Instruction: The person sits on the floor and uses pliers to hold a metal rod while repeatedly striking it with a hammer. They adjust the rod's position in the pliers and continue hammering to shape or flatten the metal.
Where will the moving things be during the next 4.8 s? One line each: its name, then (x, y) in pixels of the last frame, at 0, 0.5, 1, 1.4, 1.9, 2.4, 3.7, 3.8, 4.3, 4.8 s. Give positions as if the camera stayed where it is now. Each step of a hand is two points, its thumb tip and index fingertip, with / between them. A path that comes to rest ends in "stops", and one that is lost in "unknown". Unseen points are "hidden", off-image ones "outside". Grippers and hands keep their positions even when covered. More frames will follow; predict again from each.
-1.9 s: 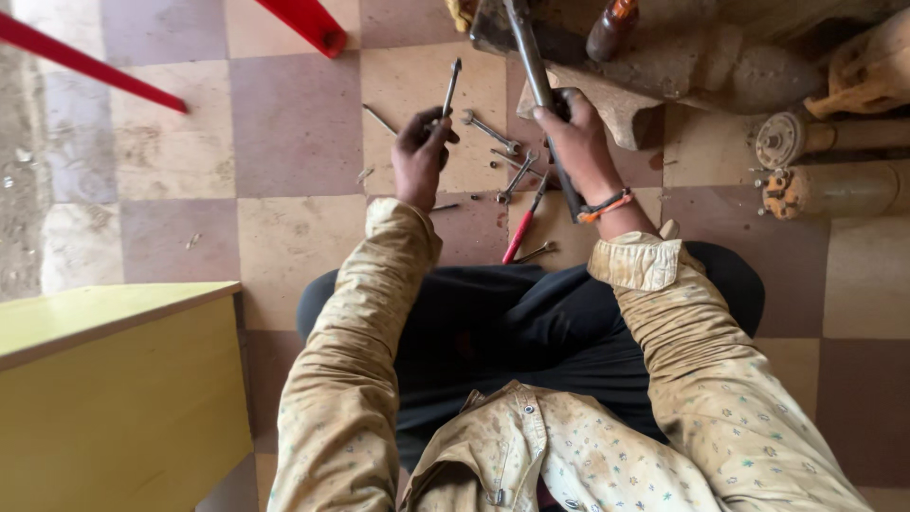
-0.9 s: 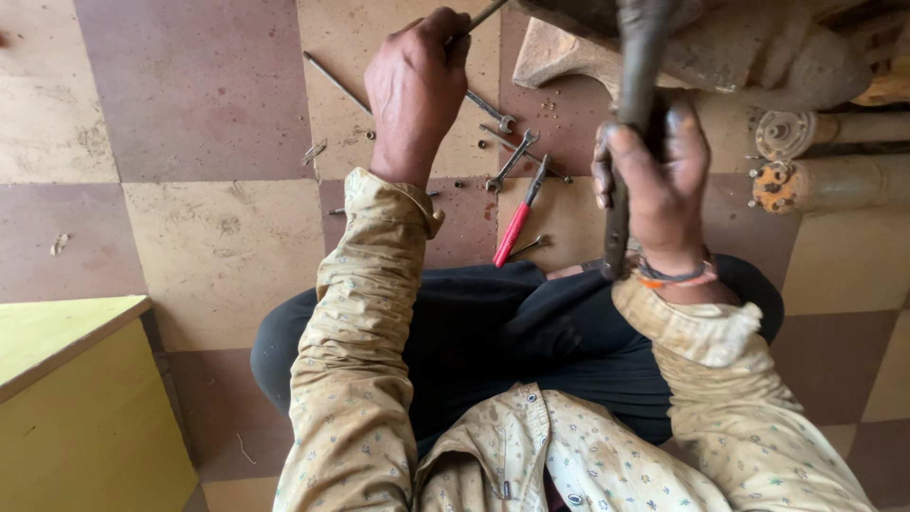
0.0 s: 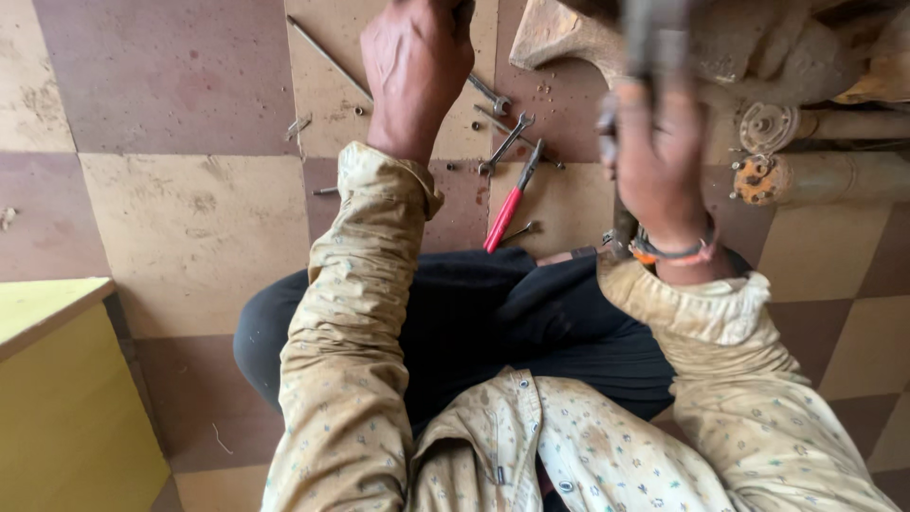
metal-handled hammer: (638, 92) (614, 97) (687, 128) (677, 113) (627, 110) (656, 111) (616, 105) (644, 99) (664, 119) (691, 125)
left hand: outside/(462, 0) outside/(472, 10) (479, 2)/(477, 22) outside outside outside (486, 8)/(487, 8) (485, 10)/(488, 18) (485, 13)/(491, 22) (492, 11)/(486, 5)
right hand: (630, 89)/(659, 20) (613, 86)/(637, 21) (657, 47)/(666, 8) (679, 75)/(703, 14) (623, 70)/outside (645, 58)/(654, 11) (616, 56)/outside (634, 59)/(652, 3) (647, 67)/(674, 3) (715, 86)/(740, 26)

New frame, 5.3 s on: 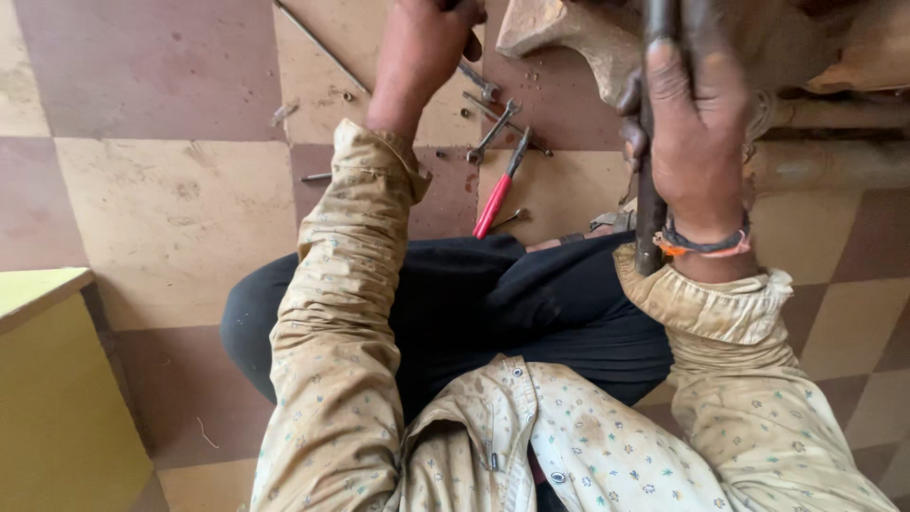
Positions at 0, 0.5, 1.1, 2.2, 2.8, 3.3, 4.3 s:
metal-handled hammer: (655, 114) (649, 99) (653, 108) (658, 120) (673, 131) (670, 130) (610, 92)
left hand: outside/(473, 9) (476, 1)/(482, 16) outside/(479, 6) outside (481, 0)/(476, 8) (482, 2)/outside outside/(503, 21)
right hand: (658, 72)/(669, 24) (651, 44)/(652, 0) (666, 57)/outside (675, 56)/(672, 29) (683, 42)/(678, 35) (680, 30)/(663, 33) (591, 46)/outside

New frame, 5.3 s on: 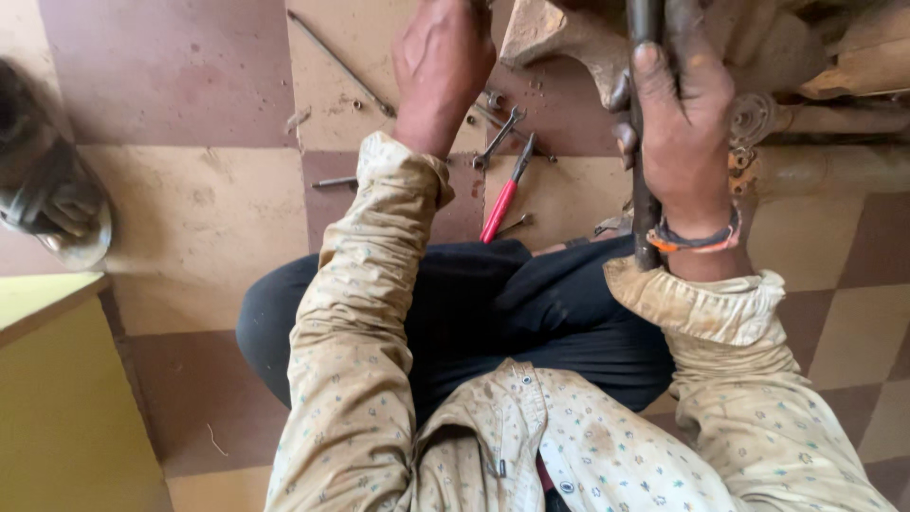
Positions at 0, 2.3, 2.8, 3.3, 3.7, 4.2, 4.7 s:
metal-handled hammer: (646, 114) (616, 108) (592, 7) hidden hidden hidden hidden
thin metal rod: hidden hidden hidden hidden (512, 113) (524, 92) (481, 112)
red-handled pliers: (509, 188) (509, 188) (509, 188) (509, 188) (509, 188) (465, 160) (463, 183)
left hand: (477, 12)/(478, 9) outside unknown
right hand: (631, 52)/(639, 6) (612, 58)/outside (595, 29)/outside (565, 117)/(605, 62) (554, 119)/(548, 117) (570, 98)/(557, 97) (552, 124)/(536, 121)

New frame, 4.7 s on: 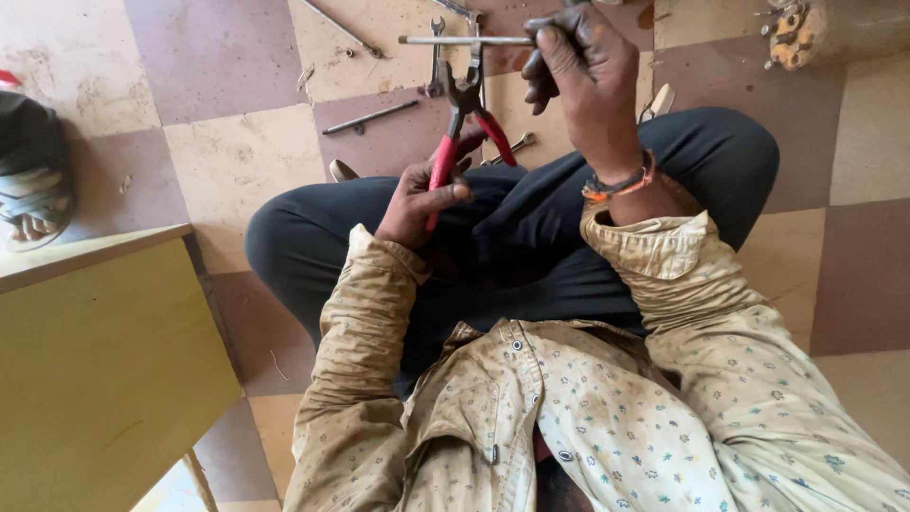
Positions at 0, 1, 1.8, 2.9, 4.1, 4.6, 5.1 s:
thin metal rod: (469, 40) (457, 53) hidden (428, 43) (502, 50) (560, 75) (571, 85)
red-handled pliers: (464, 117) (482, 121) (371, 119) (412, 117) (507, 132) (547, 167) (555, 177)
small open-ended wrench: (435, 60) (435, 60) (435, 60) (445, 59) (567, 104) (613, 157) (619, 160)
left hand: (464, 189)/(469, 180) (501, 168)/(496, 156) (441, 133)/(434, 139) (487, 161)/(475, 158) (558, 199)/(539, 197) (571, 239)/(566, 213) (574, 251)/(572, 223)
right hand: (543, 35)/(530, 38) (542, 64)/(530, 59) (501, 55)/(480, 35) (482, 85)/(467, 80) (585, 116)/(567, 123) (659, 144)/(623, 130) (641, 173)/(619, 150)

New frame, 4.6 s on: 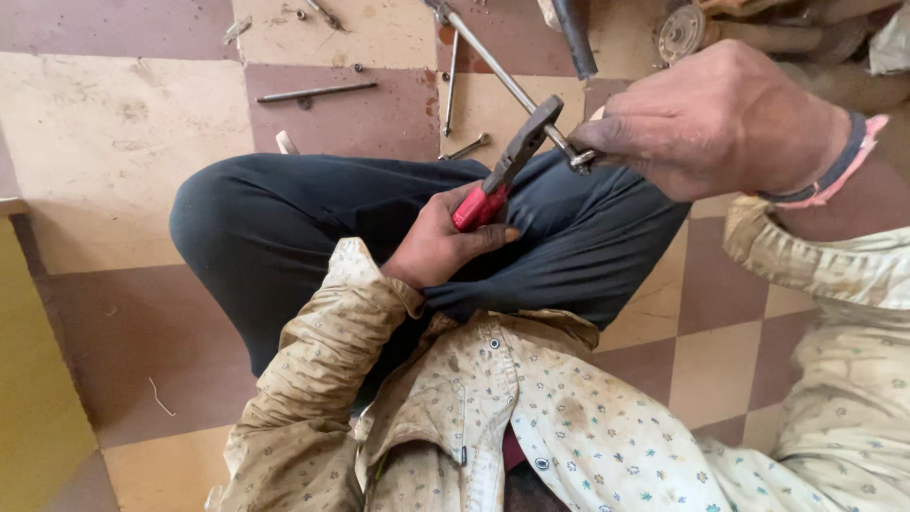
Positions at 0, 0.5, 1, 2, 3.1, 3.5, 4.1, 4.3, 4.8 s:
thin metal rod: (512, 85) (520, 97) (516, 97) (483, 82) (539, 114) (536, 122) (525, 127) (548, 137) (542, 139)
red-handled pliers: (505, 168) (509, 178) (506, 178) (491, 168) (529, 198) (524, 204) (522, 209) (534, 219) (530, 220)
small open-ended wrench: (586, 158) (590, 161) (583, 172) (560, 173) (613, 195) (609, 208) (606, 220) (618, 230) (618, 229)
left hand: (516, 239)/(508, 215) (517, 250)/(512, 225) (517, 252)/(508, 232) (510, 243)/(515, 207) (536, 268)/(523, 251) (529, 272)/(519, 250) (530, 271)/(519, 253) (532, 275)/(518, 257) (526, 275)/(514, 259)
right hand: (612, 153)/(590, 136) (597, 177)/(582, 154) (601, 184)/(578, 166) (565, 192)/(538, 177) (633, 210)/(619, 187) (608, 218)/(599, 199) (585, 219)/(579, 189) (679, 206)/(647, 202) (636, 222)/(609, 212)

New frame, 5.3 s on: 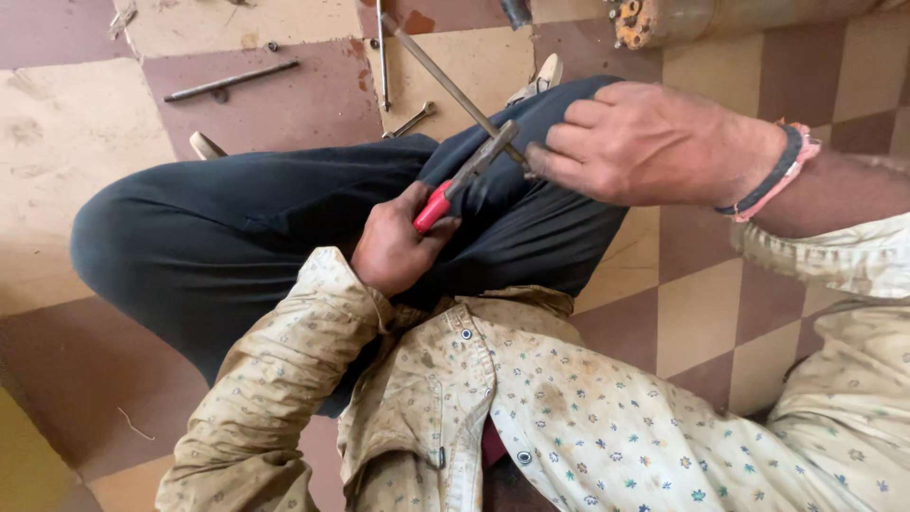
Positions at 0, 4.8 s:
metal-handled hammer: (515, 13) outside
red-handled pliers: (462, 178) outside
left hand: (454, 224)/(434, 211) outside
right hand: (579, 165)/(545, 152) outside

